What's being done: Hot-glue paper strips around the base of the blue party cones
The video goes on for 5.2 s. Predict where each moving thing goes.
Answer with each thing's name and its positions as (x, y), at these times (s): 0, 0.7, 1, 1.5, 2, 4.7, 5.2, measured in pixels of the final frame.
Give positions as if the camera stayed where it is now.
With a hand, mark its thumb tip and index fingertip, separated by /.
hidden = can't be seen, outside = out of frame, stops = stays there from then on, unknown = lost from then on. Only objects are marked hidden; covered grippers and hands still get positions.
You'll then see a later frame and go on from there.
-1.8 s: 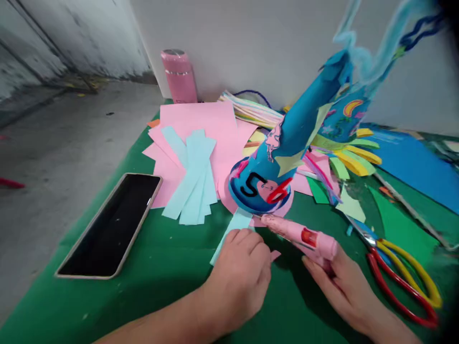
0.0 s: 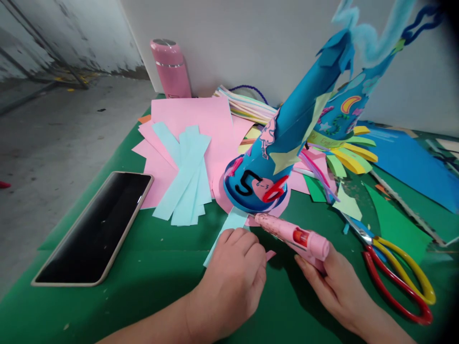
pink hot glue gun: (298, 239) (299, 239) (299, 238) (301, 238) (298, 238) hidden (400, 223)
pink paper strip: (270, 255) (270, 255) (270, 255) (270, 254) (269, 255) (269, 256) (256, 262)
left hand: (267, 256)/(262, 271) (266, 258)/(262, 273) (267, 258)/(263, 273) (265, 257)/(262, 271) (265, 257)/(262, 271) (263, 252)/(265, 268) (251, 236)/(251, 257)

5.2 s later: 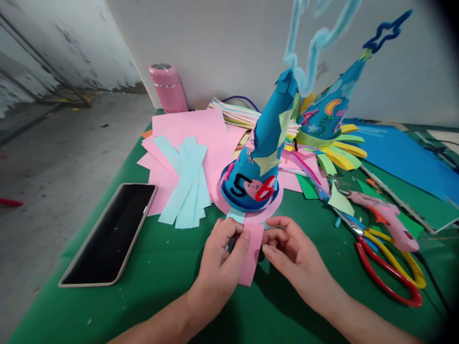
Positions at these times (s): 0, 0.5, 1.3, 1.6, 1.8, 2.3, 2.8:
pink paper strip: (250, 254) (260, 256) (255, 250) stops
left hand: (245, 232)/(246, 250) (241, 232)/(247, 230) (242, 237)/(251, 223) stops
right hand: (266, 246)/(269, 228) (265, 233)/(269, 218) (261, 227)/(264, 217) (261, 225)/(264, 214) (260, 225)/(264, 213) stops

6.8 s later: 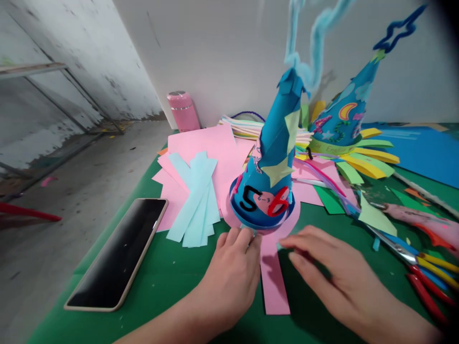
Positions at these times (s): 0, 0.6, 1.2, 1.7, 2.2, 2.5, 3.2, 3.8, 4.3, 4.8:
light blue paper strip: (193, 200) (193, 200) (193, 200) (193, 200) (193, 200) (193, 200) (193, 193) (194, 178) (243, 262) (312, 257)
left hand: (254, 257)/(265, 243) (250, 255)/(262, 243) (252, 254)/(263, 240) (253, 254)/(263, 241) (255, 255)/(265, 240) (236, 240)/(246, 228) (197, 208)/(185, 208) (176, 199)/(178, 209) (226, 310)/(226, 322) (305, 293)/(291, 311)

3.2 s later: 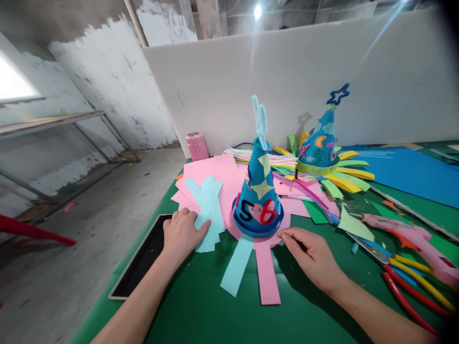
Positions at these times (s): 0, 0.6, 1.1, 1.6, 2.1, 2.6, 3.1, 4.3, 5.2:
light blue paper strip: (205, 208) (206, 197) (240, 249) (290, 249) (319, 219) (265, 275) (270, 291) (271, 283) (264, 272)
left hand: (208, 220)/(198, 221) (193, 213)/(194, 221) (229, 276)/(229, 285) (284, 273)/(274, 287) (270, 259)/(269, 261) (244, 237)/(254, 241) (242, 235)/(251, 240) (263, 258)/(267, 278) (259, 267)/(267, 270)
right hand: (285, 237)/(280, 243) (285, 238)/(278, 241) (289, 257)/(268, 261) (303, 225)/(305, 243) (346, 214)/(336, 217) (295, 315)/(279, 305) (295, 323)/(278, 307) (268, 272)/(286, 296) (284, 256)/(290, 277)

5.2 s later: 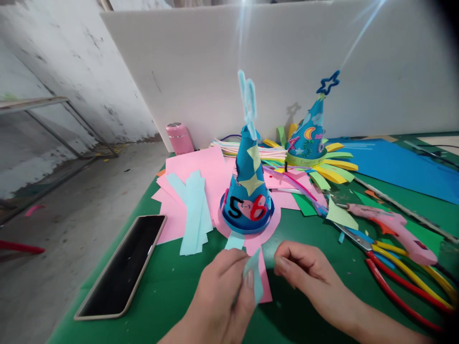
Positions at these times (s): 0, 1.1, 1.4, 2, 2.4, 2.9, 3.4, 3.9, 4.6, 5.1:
light blue paper strip: (255, 275) (266, 306) (267, 291) (272, 295) (268, 297) (272, 261) (271, 258) (273, 264) (275, 257) (281, 251)
left hand: (249, 272)/(258, 273) (283, 278)/(279, 304) (274, 260)/(279, 286) (277, 269)/(262, 290) (275, 266)/(268, 286) (280, 268)/(286, 291) (281, 268)/(282, 292) (279, 267)/(280, 295) (283, 268)/(274, 292) (281, 275)/(271, 295)
right hand: (275, 257)/(282, 278) (279, 268)/(294, 275) (271, 252)/(272, 262) (269, 253)/(277, 265) (269, 254)/(275, 265) (281, 232)/(285, 243) (283, 231)/(285, 241) (281, 231)/(286, 244) (288, 230)/(293, 243) (300, 226)/(300, 233)

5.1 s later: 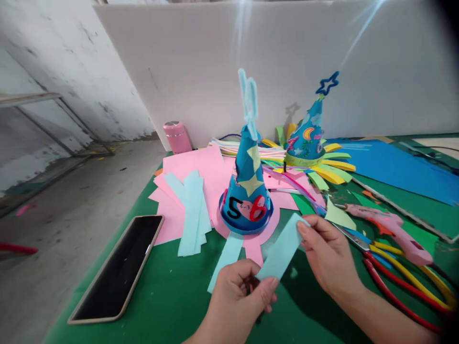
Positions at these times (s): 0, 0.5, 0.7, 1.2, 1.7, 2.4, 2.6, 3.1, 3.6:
light blue paper strip: (280, 252) (292, 254) (291, 259) (289, 254) (285, 256) (269, 292) (267, 290) (273, 301) (271, 290)
left hand: (281, 277)/(270, 297) (277, 279)/(279, 311) (284, 286)/(279, 305) (275, 281)/(274, 311) (284, 284)/(275, 312) (271, 274)/(267, 279) (269, 267)/(261, 283) (266, 292)/(266, 307) (266, 293)/(269, 310)
right hand: (299, 227)/(299, 234) (309, 227)/(309, 230) (309, 234)/(308, 234) (307, 231)/(305, 234) (303, 232)/(301, 236) (268, 264)/(276, 276) (268, 261)/(275, 274) (254, 200)/(270, 151) (238, 185)/(247, 157)

